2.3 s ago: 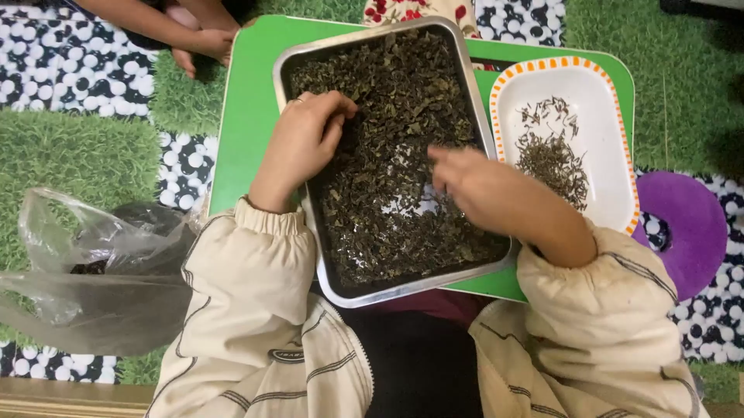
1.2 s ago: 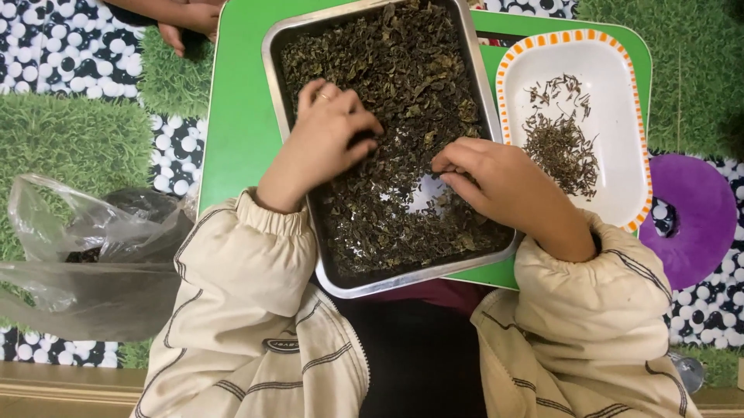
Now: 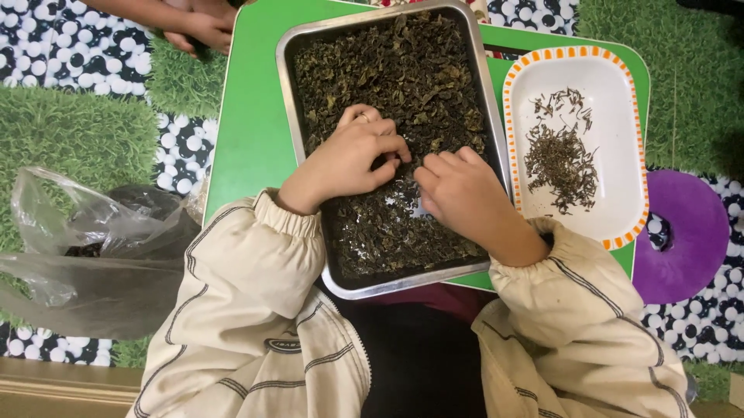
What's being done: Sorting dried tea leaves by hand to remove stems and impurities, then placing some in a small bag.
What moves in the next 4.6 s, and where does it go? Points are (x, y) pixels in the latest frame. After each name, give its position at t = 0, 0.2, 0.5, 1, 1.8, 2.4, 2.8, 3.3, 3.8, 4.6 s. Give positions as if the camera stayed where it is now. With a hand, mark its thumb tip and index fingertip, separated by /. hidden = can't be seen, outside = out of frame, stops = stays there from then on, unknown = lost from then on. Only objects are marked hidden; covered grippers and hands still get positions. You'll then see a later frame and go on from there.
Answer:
small dried tea stem: hidden (414, 173) (423, 179) (424, 178) (440, 171) hidden hidden hidden hidden hidden
left hand: (396, 161)/(399, 160) (408, 174)/(408, 172) (416, 179)/(412, 174) (416, 178)/(411, 177) (405, 162)/(392, 166) (389, 155)/(396, 156) (384, 151)/(397, 143) (362, 113)/(376, 127) (364, 119)/(376, 134) (296, 95)/(322, 90)
right hand: (421, 182)/(424, 184) (429, 179)/(432, 181) (430, 176)/(432, 180) (429, 176)/(431, 179) (444, 167)/(444, 171) (597, 153)/(604, 155) (438, 184)/(428, 176) (426, 240)/(415, 254) (417, 197)/(416, 200) (431, 197)/(415, 197)

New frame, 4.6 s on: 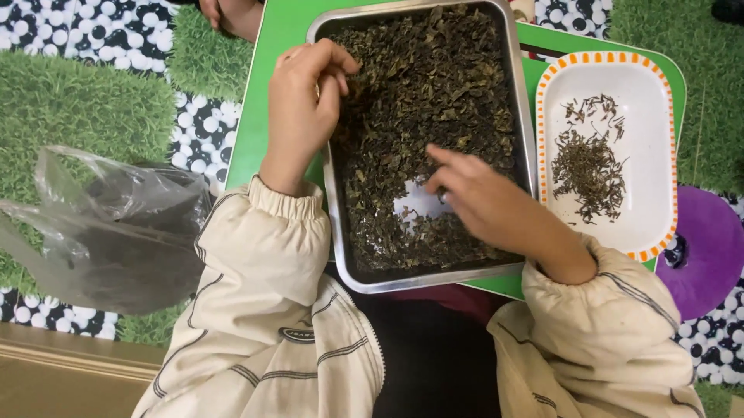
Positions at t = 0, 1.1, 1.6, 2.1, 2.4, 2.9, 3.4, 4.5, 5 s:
small dried tea stem: hidden hidden hidden hidden hidden hidden (431, 158) (597, 169) hidden
left hand: (326, 76)/(353, 73) (321, 75)/(345, 66) (312, 73)/(333, 58) (309, 72)/(327, 52) (310, 74)/(329, 54) (321, 77)/(343, 62) (388, 119)/(406, 104) (356, 65)/(366, 59) (344, 67)/(344, 44)
right hand: (454, 193)/(437, 192) (454, 176)/(399, 168) (419, 171)/(369, 149) (418, 160)/(372, 135) (394, 148)/(392, 145) (391, 152)/(392, 145) (437, 162)/(433, 154) (599, 175)/(611, 171) (459, 198)/(453, 189)

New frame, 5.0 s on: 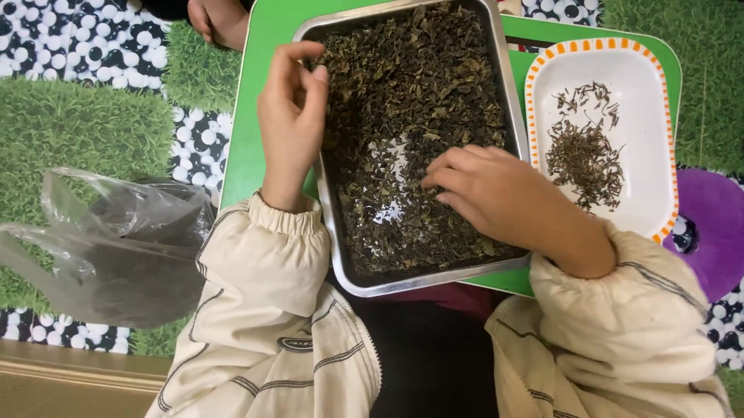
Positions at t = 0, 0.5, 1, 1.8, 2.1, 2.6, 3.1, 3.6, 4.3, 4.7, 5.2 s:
left hand: (323, 72)/(321, 50) (313, 64)/(309, 39) (335, 75)/(335, 48) (338, 78)/(340, 54) (338, 80)/(340, 56) (339, 81)/(340, 57) (346, 86)/(353, 72) (350, 89)/(359, 80) (388, 127)/(403, 122) (356, 91)/(364, 70) (359, 95)/(368, 78)

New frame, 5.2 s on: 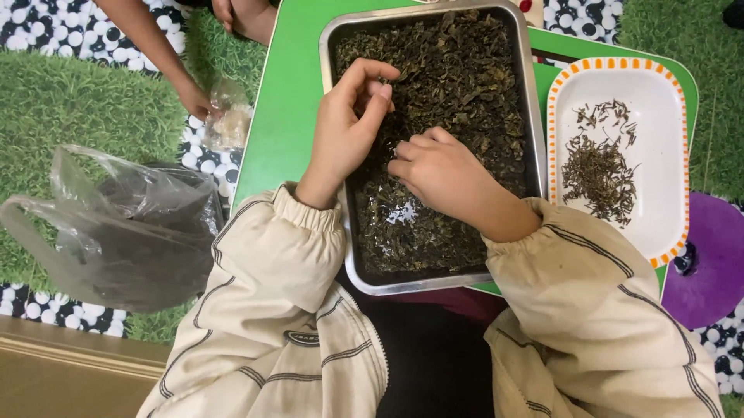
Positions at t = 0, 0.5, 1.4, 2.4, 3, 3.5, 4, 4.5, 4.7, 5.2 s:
left hand: (386, 92)/(397, 76) (428, 141)/(441, 147) (445, 154)/(446, 168) (440, 155)/(436, 165) (347, 76)/(354, 53) (347, 107)/(364, 99) (388, 148)/(392, 151) (399, 158)/(396, 153) (414, 142)/(408, 137) (370, 125)/(375, 113)
right hand: (407, 177)/(401, 171) (446, 165)/(445, 159) (462, 148)/(459, 149) (458, 150)/(458, 146) (459, 156)/(462, 159) (459, 153)/(461, 157) (459, 151)/(460, 155) (458, 151)/(459, 155) (458, 150)/(459, 154) (459, 157)/(461, 159)

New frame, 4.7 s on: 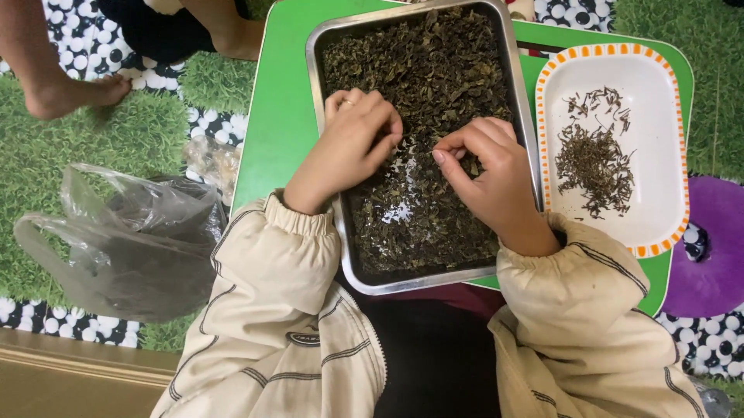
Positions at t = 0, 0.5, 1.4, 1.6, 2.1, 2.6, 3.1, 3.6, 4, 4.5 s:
small dried tea stem: (434, 149) (433, 149) (539, 154) hidden hidden hidden hidden hidden hidden hidden
left hand: (399, 142)/(392, 138) (355, 129)/(359, 116) (340, 93)/(337, 75) (324, 79)/(323, 65) (288, 74)/(284, 49) (284, 72)/(281, 51) (300, 77)/(299, 55) (303, 80)/(305, 59) (311, 78)/(315, 61) (313, 80)/(319, 64)
right hand: (438, 147)/(439, 151) (440, 153)/(441, 156) (542, 157)/(551, 161) (712, 178)/(720, 174) (557, 166)/(549, 119) (399, 160)/(372, 147) (438, 131)/(411, 116) (444, 234)/(429, 226) (424, 172)/(399, 152) (422, 178)/(387, 169)

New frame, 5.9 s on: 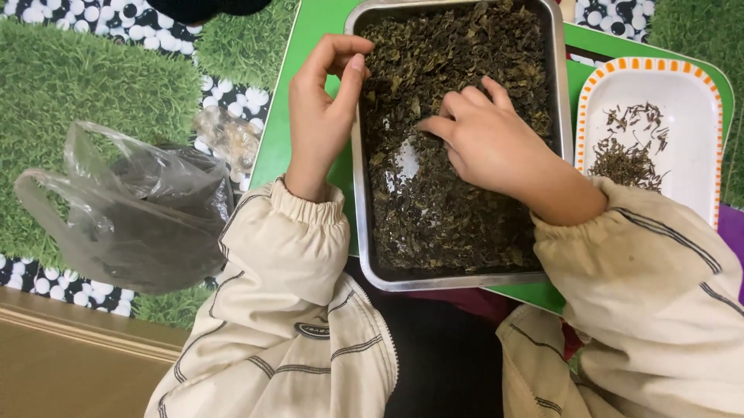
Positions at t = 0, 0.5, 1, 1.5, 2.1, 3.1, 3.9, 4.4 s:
dried tea leaf with stem: hidden hidden hidden hidden (470, 148) (480, 152) (480, 156) (476, 162)
left hand: (359, 63)/(370, 50) (359, 66)/(370, 52) (360, 66)/(371, 52) (364, 69)/(373, 55) (451, 142)/(467, 119) (473, 156)/(481, 147) (477, 161)/(485, 150) (481, 170)/(468, 163)
right hand: (457, 143)/(428, 128) (448, 141)/(407, 123) (436, 130)/(428, 126) (426, 128)/(426, 125) (475, 154)/(478, 154) (492, 151)/(489, 153) (485, 152)/(489, 157) (484, 154)/(490, 160)

